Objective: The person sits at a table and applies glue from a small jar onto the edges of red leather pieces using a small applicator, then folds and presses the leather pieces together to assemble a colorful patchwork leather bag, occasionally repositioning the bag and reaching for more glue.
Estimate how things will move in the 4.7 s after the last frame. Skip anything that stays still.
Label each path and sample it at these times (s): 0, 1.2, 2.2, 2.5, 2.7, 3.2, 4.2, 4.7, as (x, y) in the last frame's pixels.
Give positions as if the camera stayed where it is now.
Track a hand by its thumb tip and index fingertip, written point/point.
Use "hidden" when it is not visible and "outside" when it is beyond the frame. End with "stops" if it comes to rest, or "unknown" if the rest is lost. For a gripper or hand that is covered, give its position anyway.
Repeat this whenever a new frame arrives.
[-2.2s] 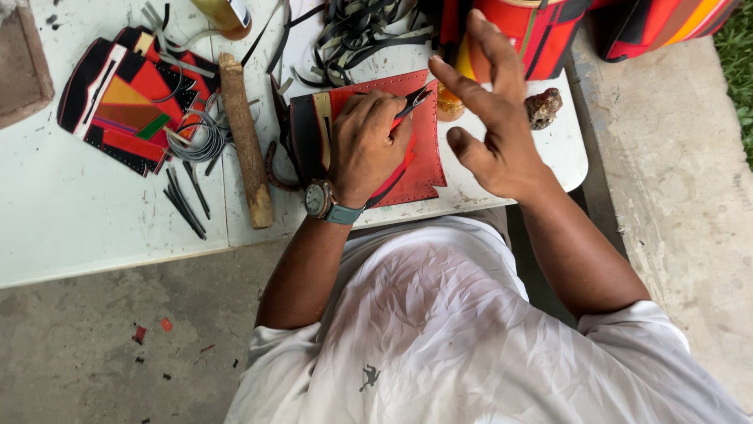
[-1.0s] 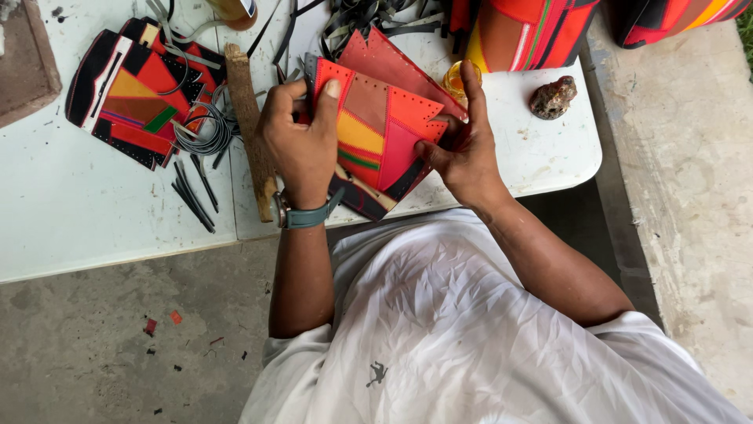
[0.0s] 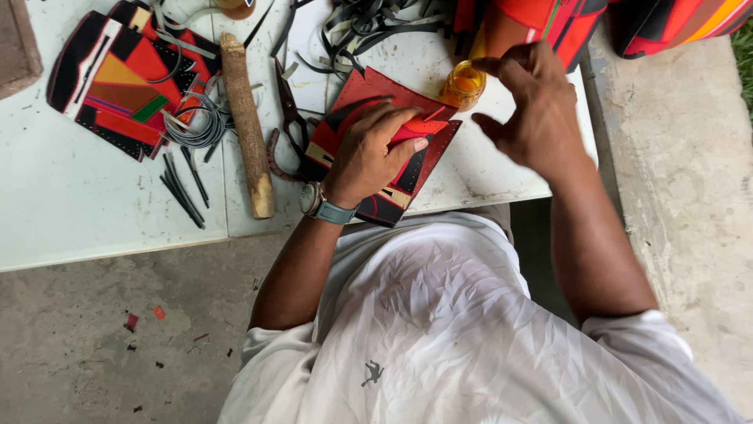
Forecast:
red and black striped patchwork leather bag piece: (382, 144) (358, 145) (354, 144) (349, 147) (346, 146) (348, 148) stops
left hand: (423, 144)/(414, 113) (406, 139)/(398, 130) (405, 131)/(400, 125) (408, 126)/(402, 122) (406, 126)/(401, 122) (409, 126)/(402, 123) (414, 123)/(407, 120) (414, 131)/(409, 125)
right hand: (469, 126)/(474, 66) (459, 122)/(458, 81) (428, 172)/(428, 109) (430, 166)/(428, 124) (430, 172)/(430, 132) (444, 159)/(442, 102) (443, 173)/(442, 106) (429, 120)/(480, 51)

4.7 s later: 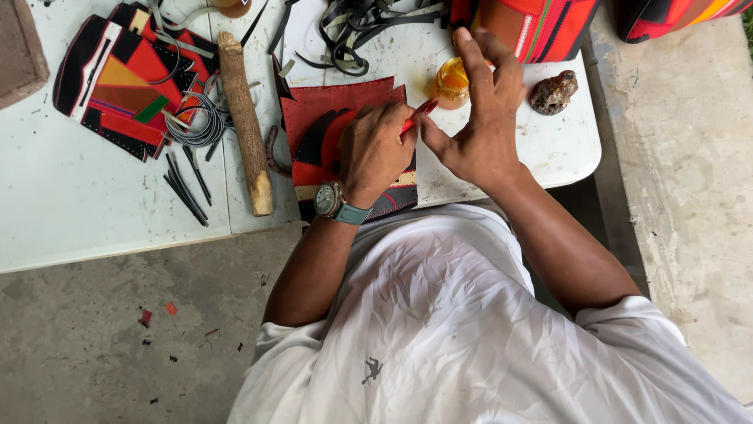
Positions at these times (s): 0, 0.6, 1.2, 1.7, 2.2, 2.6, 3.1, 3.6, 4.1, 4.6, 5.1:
red and black striped patchwork leather bag piece: (351, 147) (349, 147) (356, 143) (364, 125) (373, 122) (384, 125) (365, 143) (362, 149) (366, 151) (366, 149) (372, 151)
left hand: (413, 124)/(407, 118) (412, 122)/(404, 121) (409, 128)/(395, 123) (285, 70)/(294, 60) (257, 39)/(245, 36) (430, 114)/(396, 51) (385, 112)/(367, 88) (396, 115)/(387, 101) (397, 114)/(393, 98) (390, 111)/(391, 90) (398, 112)/(398, 93)
right hand: (426, 112)/(475, 40) (446, 158)/(431, 115) (455, 138)/(457, 80) (471, 118)/outside (426, 88)/outside (431, 98)/(457, 6) (482, 103)/(480, 68) (491, 115)/(490, 101) (470, 129)/(477, 94) (492, 134)/(491, 95) (441, 162)/(434, 90)

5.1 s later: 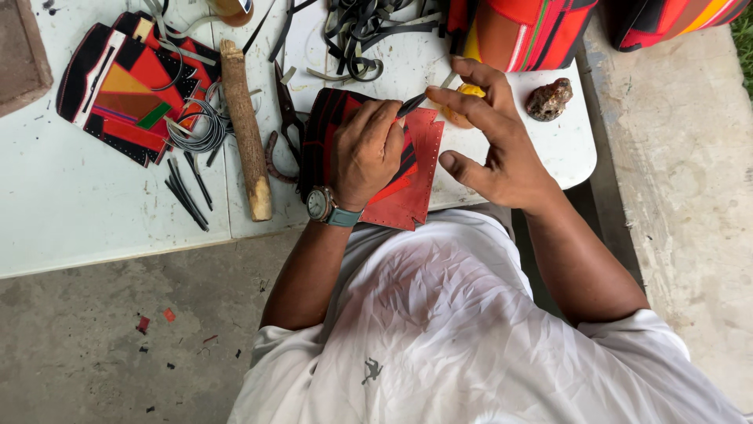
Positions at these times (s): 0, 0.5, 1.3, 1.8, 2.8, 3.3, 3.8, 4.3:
right hand: (440, 167)/(432, 97) (427, 153)/(424, 99) (430, 148)/(422, 109) (452, 127)/(432, 88) (448, 153)/(425, 101) (452, 134)/(437, 76) (443, 149)/(421, 109) (461, 119)/(438, 69)

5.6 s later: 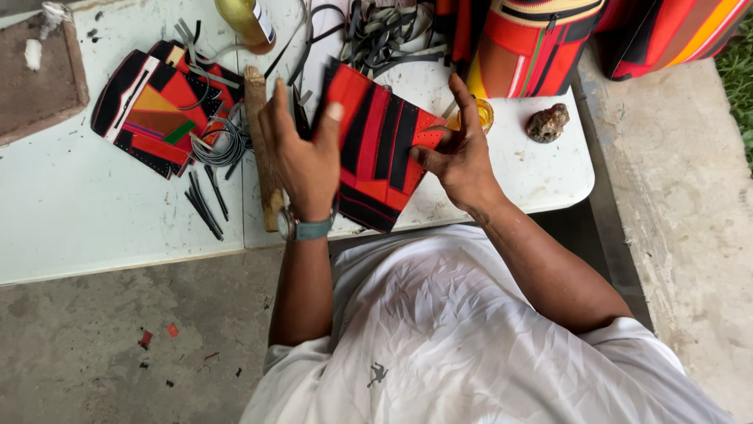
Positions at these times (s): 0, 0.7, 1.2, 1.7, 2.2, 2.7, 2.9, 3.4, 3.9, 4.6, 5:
red and black striped patchwork leather bag piece: (379, 144) (376, 140) (379, 154) (370, 152) (367, 153) (364, 148) (363, 142) (365, 146) stops
left hand: (345, 106)/(299, 80) (407, 141)/(384, 133) (425, 150)/(414, 117) (415, 144)/(410, 122) (413, 145)/(408, 126) (410, 139)/(402, 131) (410, 139)/(405, 130) (413, 133)/(406, 126) (418, 131)/(409, 125) (423, 132)/(414, 127) (426, 130)/(415, 126)
right hand: (417, 154)/(456, 78) (422, 146)/(464, 75) (445, 153)/(473, 69) (479, 151)/(470, 116) (476, 146)/(471, 122) (490, 156)/(483, 117) (462, 188)/(452, 123) (447, 171)/(433, 121) (454, 160)/(442, 125) (455, 165)/(443, 117) (469, 156)/(440, 124)

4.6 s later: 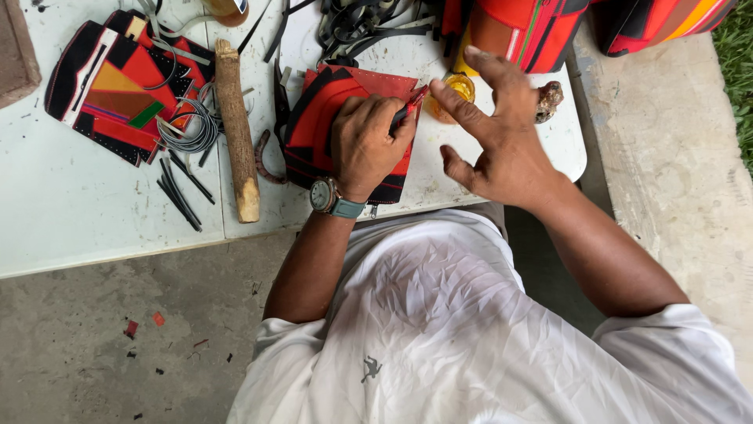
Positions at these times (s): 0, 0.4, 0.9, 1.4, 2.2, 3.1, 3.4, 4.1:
left hand: (411, 113)/(401, 108) (415, 111)/(403, 107) (415, 113)/(404, 111) (412, 119)/(403, 113) (412, 118)/(405, 113) (378, 143)/(372, 127) (365, 143)/(358, 113) (291, 163)/(283, 159)
right hand: (445, 149)/(432, 98) (459, 139)/(429, 105) (456, 156)/(434, 97) (465, 148)/(442, 99) (463, 145)/(432, 110) (561, 115)/(516, 77) (540, 134)/(529, 99) (545, 150)/(579, 106)

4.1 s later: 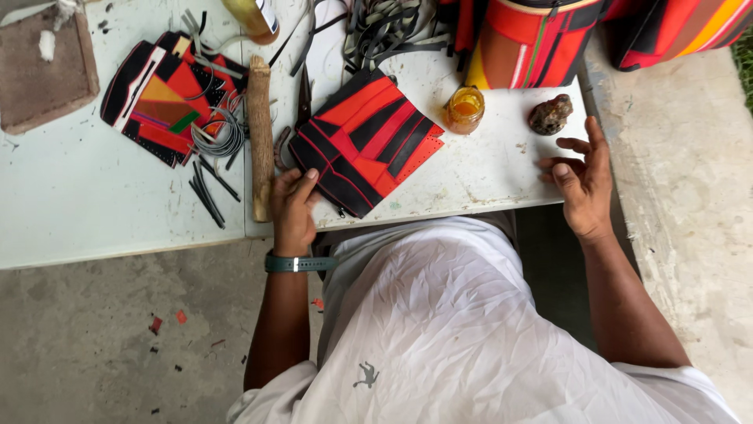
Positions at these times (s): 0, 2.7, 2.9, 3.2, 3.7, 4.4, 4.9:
patchwork leather bag piece with green patch and white zipper: (155, 105) (155, 105) (155, 105) (155, 105) (164, 99) (108, 74) (379, 118)
right hand: (557, 163)/(594, 120) (553, 174)/(589, 144) (549, 170)/(588, 135) (478, 159)/(503, 115) (461, 172)/(477, 119) (439, 184)/(467, 109) (438, 160)/(492, 68)

